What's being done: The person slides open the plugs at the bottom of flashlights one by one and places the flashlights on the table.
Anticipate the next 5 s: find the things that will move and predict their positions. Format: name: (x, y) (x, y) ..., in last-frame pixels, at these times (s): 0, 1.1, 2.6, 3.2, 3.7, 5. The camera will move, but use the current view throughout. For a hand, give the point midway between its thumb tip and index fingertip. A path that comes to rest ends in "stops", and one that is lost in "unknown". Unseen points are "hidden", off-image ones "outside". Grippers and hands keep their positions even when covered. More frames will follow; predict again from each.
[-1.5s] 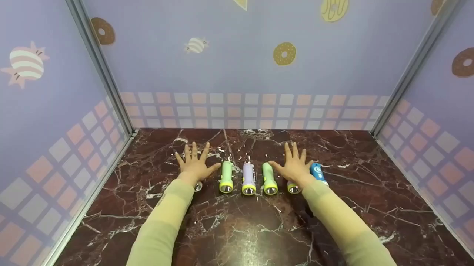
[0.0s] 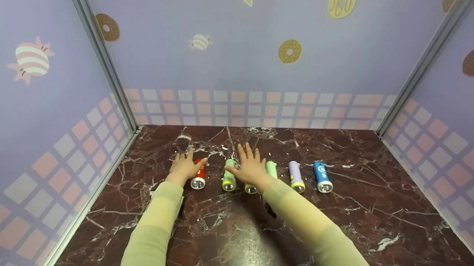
red flashlight: (199, 174) (199, 174) (199, 174) (205, 167) (215, 163) (257, 178)
left hand: (196, 150) (196, 160) (197, 162) (204, 153) (214, 149) (253, 162)
right hand: (230, 152) (206, 161) (199, 174) (205, 164) (216, 159) (256, 173)

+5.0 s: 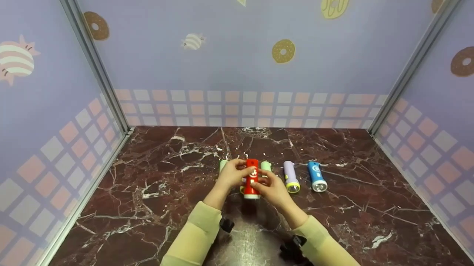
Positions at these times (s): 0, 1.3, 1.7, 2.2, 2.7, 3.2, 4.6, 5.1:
red flashlight: (252, 179) (259, 189) stops
left hand: (248, 163) (255, 169) stops
right hand: (251, 173) (259, 182) stops

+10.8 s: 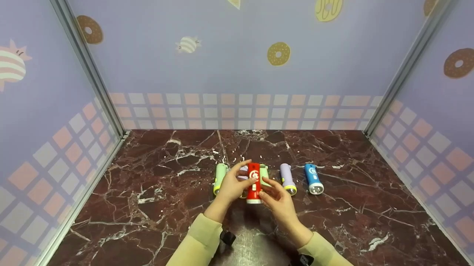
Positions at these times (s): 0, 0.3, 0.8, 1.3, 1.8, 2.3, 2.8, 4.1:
red flashlight: (253, 183) (253, 183) (252, 183) (244, 181) (230, 178) (218, 176) (206, 174) (191, 178)
left hand: (251, 167) (250, 167) (249, 168) (241, 166) (227, 162) (215, 160) (203, 158) (187, 164)
right hand: (259, 183) (256, 185) (255, 185) (247, 182) (234, 178) (220, 175) (208, 172) (192, 182)

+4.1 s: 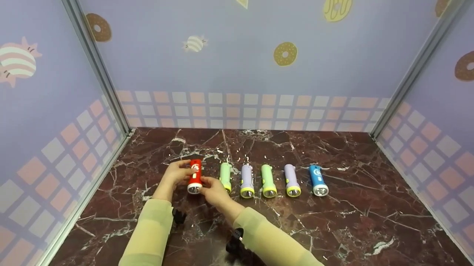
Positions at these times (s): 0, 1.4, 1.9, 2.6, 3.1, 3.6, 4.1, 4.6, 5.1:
left hand: (192, 163) (192, 168) (191, 170) (192, 169) (191, 167) (196, 154) (210, 155) (218, 162) (220, 162)
right hand: (196, 180) (195, 186) (194, 186) (195, 183) (200, 176) (208, 169) (219, 166) (224, 170) (224, 173)

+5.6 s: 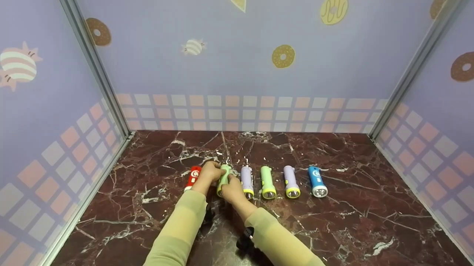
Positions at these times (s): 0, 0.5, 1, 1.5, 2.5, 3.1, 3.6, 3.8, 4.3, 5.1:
light green flashlight: (224, 180) (223, 181) (223, 178) (226, 174) (236, 172) (243, 175) (248, 179) (251, 180) (255, 184) (256, 187)
left hand: (221, 167) (220, 168) (219, 164) (220, 159) (229, 156) (235, 159) (241, 162) (244, 164) (250, 167) (251, 171)
right hand: (221, 180) (221, 180) (221, 175) (222, 173) (234, 172) (241, 175) (247, 179) (250, 180) (255, 177) (255, 180)

